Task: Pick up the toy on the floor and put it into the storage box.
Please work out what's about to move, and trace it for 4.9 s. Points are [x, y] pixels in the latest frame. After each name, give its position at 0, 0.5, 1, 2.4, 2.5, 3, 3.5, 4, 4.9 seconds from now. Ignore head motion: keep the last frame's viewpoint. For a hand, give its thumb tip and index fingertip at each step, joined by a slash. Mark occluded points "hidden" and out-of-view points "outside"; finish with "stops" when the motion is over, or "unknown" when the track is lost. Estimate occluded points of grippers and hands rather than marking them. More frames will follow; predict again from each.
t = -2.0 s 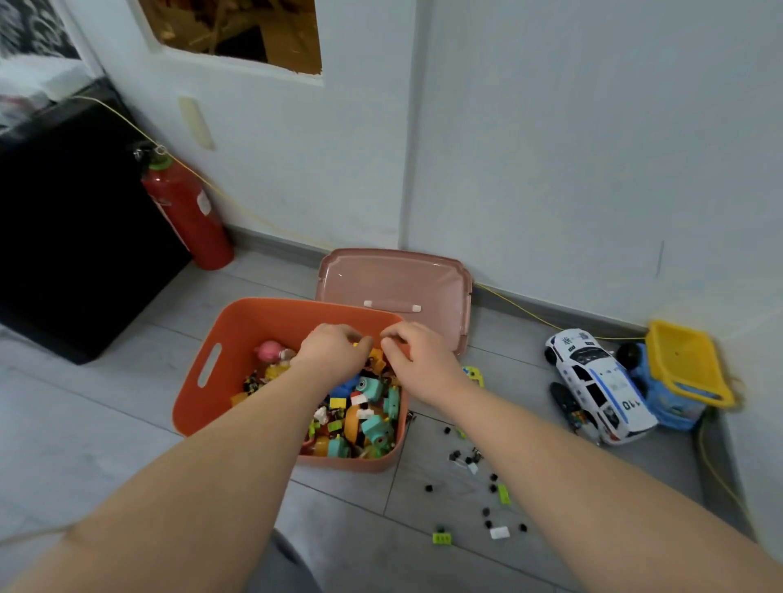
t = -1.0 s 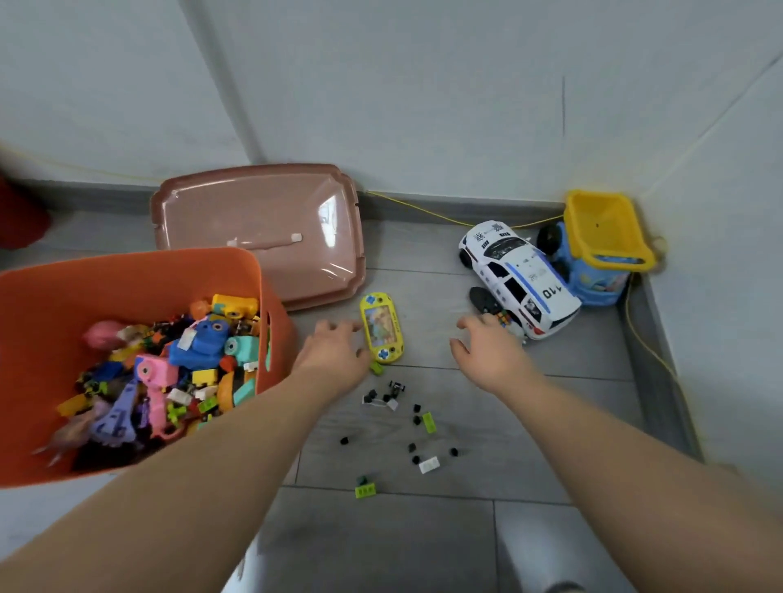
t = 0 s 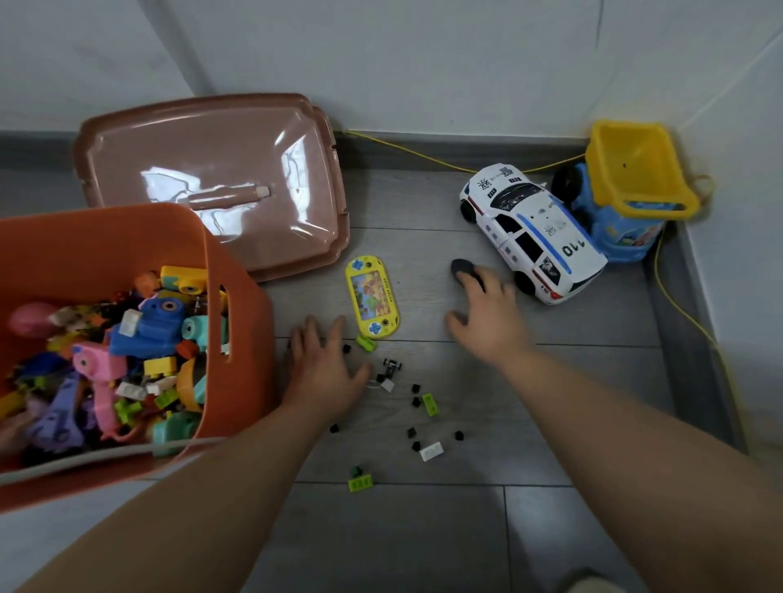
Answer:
small black oval toy: [465, 271] [425, 387] [422, 406] [394, 389] [396, 390] [391, 372] [390, 358] [436, 314] outside
bunch of small building blocks: [399, 403] [404, 403] [401, 400] [385, 390] [385, 390] [389, 384] [391, 376] [392, 369] [392, 369]
left hand: [366, 361]/[337, 314] [390, 413]/[387, 352] [387, 511]/[397, 405] [380, 406]/[372, 365] [377, 417]/[374, 357] [383, 380]/[370, 356] [381, 365]/[375, 334] [357, 322]/[346, 315] outside
right hand: [451, 314]/[463, 271] [434, 371]/[426, 336] [427, 487]/[405, 391] [401, 409]/[398, 363] [401, 412]/[399, 360] [394, 402]/[394, 354] [399, 370]/[392, 338] [436, 329]/[430, 316] outside

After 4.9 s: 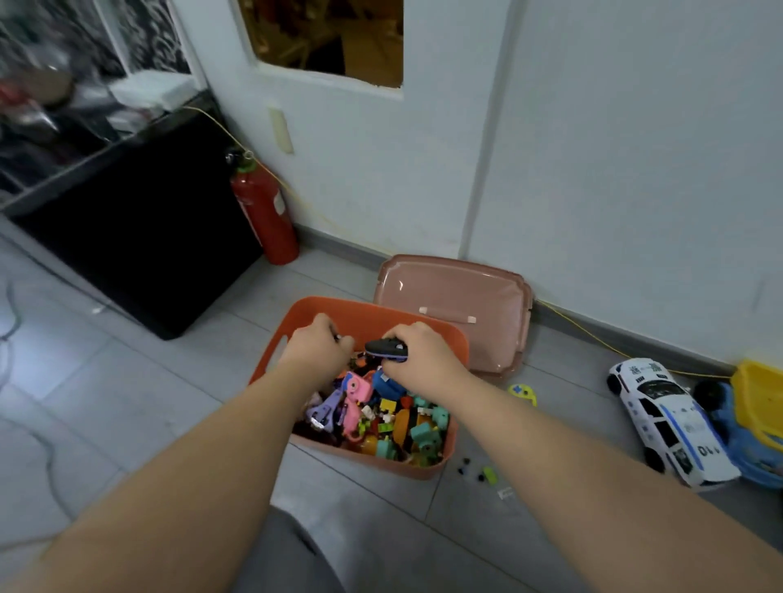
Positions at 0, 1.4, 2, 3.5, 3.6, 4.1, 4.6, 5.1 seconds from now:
yellow handheld game toy: [522, 395] [522, 395] [522, 395] [518, 418] [514, 420] [523, 419] [543, 353] [376, 310]
bunch of small building blocks: [487, 477] [487, 477] [517, 486] [501, 493] [502, 492] [589, 466] [574, 377] [446, 341]
left hand: [348, 336]/[335, 337] [541, 418]/[542, 395] [521, 474]/[492, 430] [537, 452]/[526, 424] [528, 454]/[517, 424] [543, 456]/[520, 419] [573, 399]/[540, 354] [399, 343]/[362, 309]
right hand: [386, 365]/[383, 347] [565, 460]/[569, 433] [545, 520]/[569, 474] [519, 479]/[525, 471] [523, 486]/[527, 473] [606, 460]/[614, 474] [595, 367]/[607, 382] [447, 304]/[445, 322]

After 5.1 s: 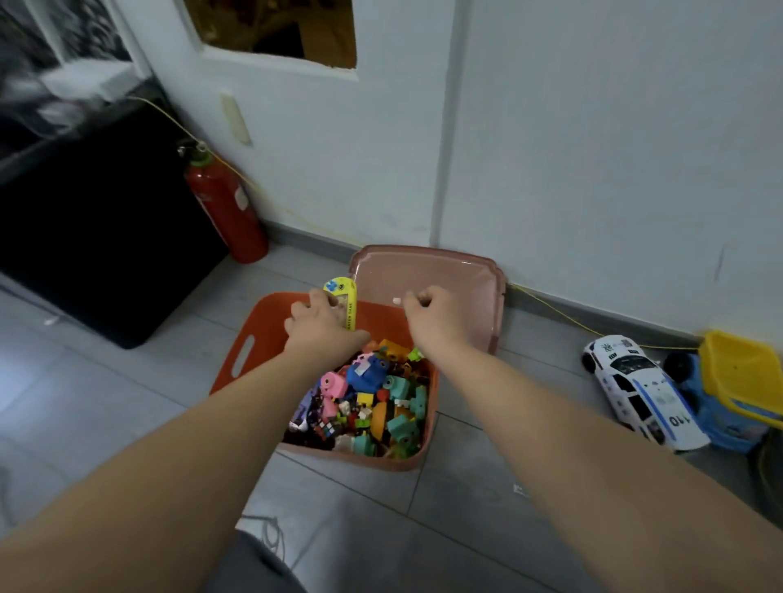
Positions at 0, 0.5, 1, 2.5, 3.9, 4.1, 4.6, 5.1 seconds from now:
yellow handheld game toy: [341, 302] [295, 325] hidden [317, 366] stops
bunch of small building blocks: [420, 330] [324, 334] hidden hidden hidden hidden hidden hidden
left hand: [365, 334]/[325, 301] [309, 349]/[275, 319] [337, 342]/[321, 310] [541, 489]/[545, 461] [499, 441]/[506, 442] [505, 414]/[513, 410] [416, 343]/[431, 342] [421, 349]/[428, 325]
right hand: [411, 291]/[411, 310] [335, 300]/[318, 311] [373, 300]/[363, 319] [576, 503]/[571, 497] [536, 466]/[534, 479] [542, 425]/[534, 429] [467, 317]/[453, 326] [480, 311]/[475, 310]

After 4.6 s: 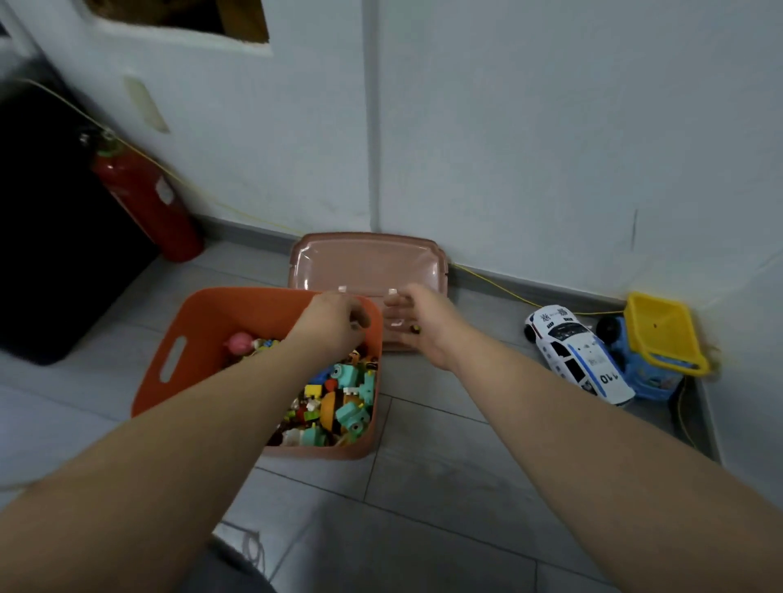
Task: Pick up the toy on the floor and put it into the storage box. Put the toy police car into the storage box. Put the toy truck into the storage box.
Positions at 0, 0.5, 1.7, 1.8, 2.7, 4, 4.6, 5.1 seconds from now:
white toy police car: [579, 355] [579, 355] [569, 355] [569, 358] [420, 298] [261, 415] stops
left hand: [352, 326]/[367, 323] [357, 332]/[364, 307] [484, 381]/[483, 357] [481, 380]/[480, 356] [373, 262]/[355, 237] [240, 372]/[235, 366] [195, 334]/[195, 327] [421, 272]/[412, 270]
right hand: [399, 294]/[385, 304] [411, 287]/[409, 287] [577, 388]/[609, 345] [574, 387]/[612, 357] [465, 343]/[466, 277] [288, 390]/[279, 382] [351, 348]/[349, 335] [509, 341]/[502, 322]

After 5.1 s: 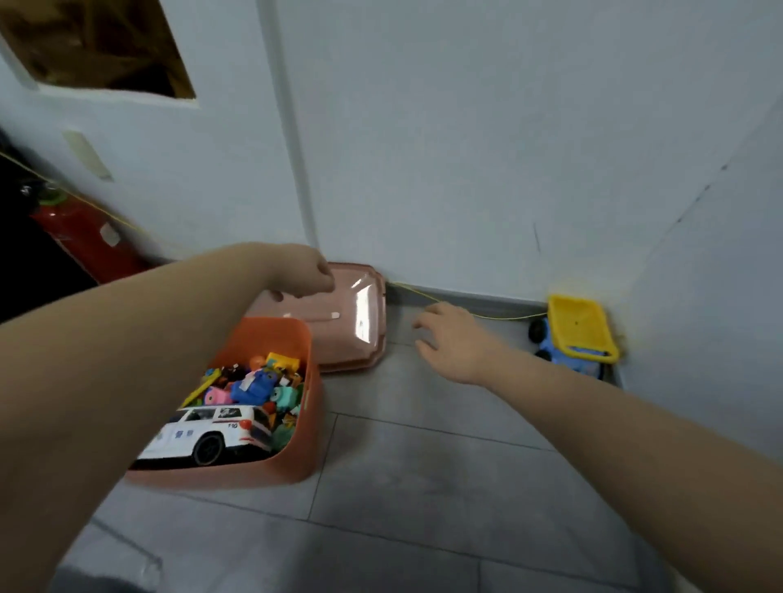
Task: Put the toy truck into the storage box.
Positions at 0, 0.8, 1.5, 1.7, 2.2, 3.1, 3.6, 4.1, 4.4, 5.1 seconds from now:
orange storage box: [230, 406] [230, 406] [230, 406] [230, 406] [230, 406] [230, 406] [230, 406] [230, 406] [254, 407] [413, 417]
yellow and blue toy truck: [576, 335] [565, 337] [526, 359] [502, 343] [381, 300] [214, 347] [210, 365] [405, 388] stops
left hand: [333, 281]/[330, 282] [492, 326]/[488, 320] [459, 343]/[455, 339] [447, 331]/[446, 322] [334, 269]/[325, 269] [127, 338]/[146, 339] [149, 369]/[143, 354] [146, 366]/[114, 353] [167, 354]/[151, 367] [341, 366]/[326, 377]
right hand: [418, 338]/[416, 324] [567, 363]/[589, 335] [558, 379]/[552, 365] [535, 364]/[529, 348] [410, 329]/[405, 309] [234, 368]/[224, 349] [249, 377]/[217, 363] [301, 385]/[278, 326] [327, 390]/[305, 352] [511, 404]/[484, 373]

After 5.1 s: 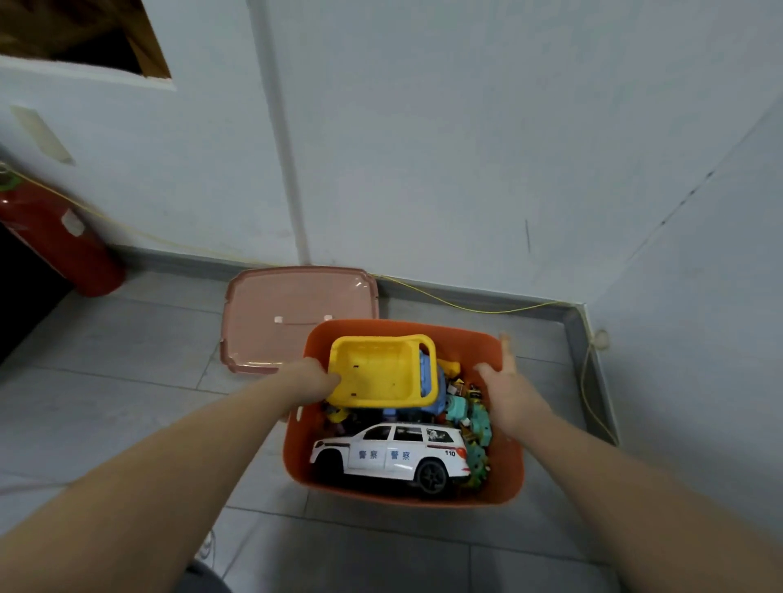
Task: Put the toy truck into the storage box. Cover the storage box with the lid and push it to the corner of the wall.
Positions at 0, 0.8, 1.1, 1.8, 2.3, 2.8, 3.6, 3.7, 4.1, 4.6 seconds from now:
orange storage box: [404, 413] [427, 438] stops
pink plastic lid: [300, 318] [300, 318] [300, 318] [298, 317] [282, 322] [311, 257] [427, 341] [433, 348] [422, 355] [423, 361]
left hand: [336, 371]/[320, 382] [310, 346]/[306, 314] [285, 336]/[271, 299] [261, 325]/[247, 292] [257, 334]/[244, 300] [267, 311]/[236, 256] [350, 337]/[372, 310] [359, 351]/[385, 325] [370, 409]/[411, 370] [386, 399]/[382, 343]
right hand: [503, 404]/[476, 374] [420, 347]/[423, 321] [357, 316]/[363, 299] [353, 319]/[359, 302] [349, 309]/[359, 284] [379, 261]/[368, 253] [491, 354]/[496, 336] [501, 340]/[490, 346] [480, 388]/[487, 351] [464, 399]/[474, 351]

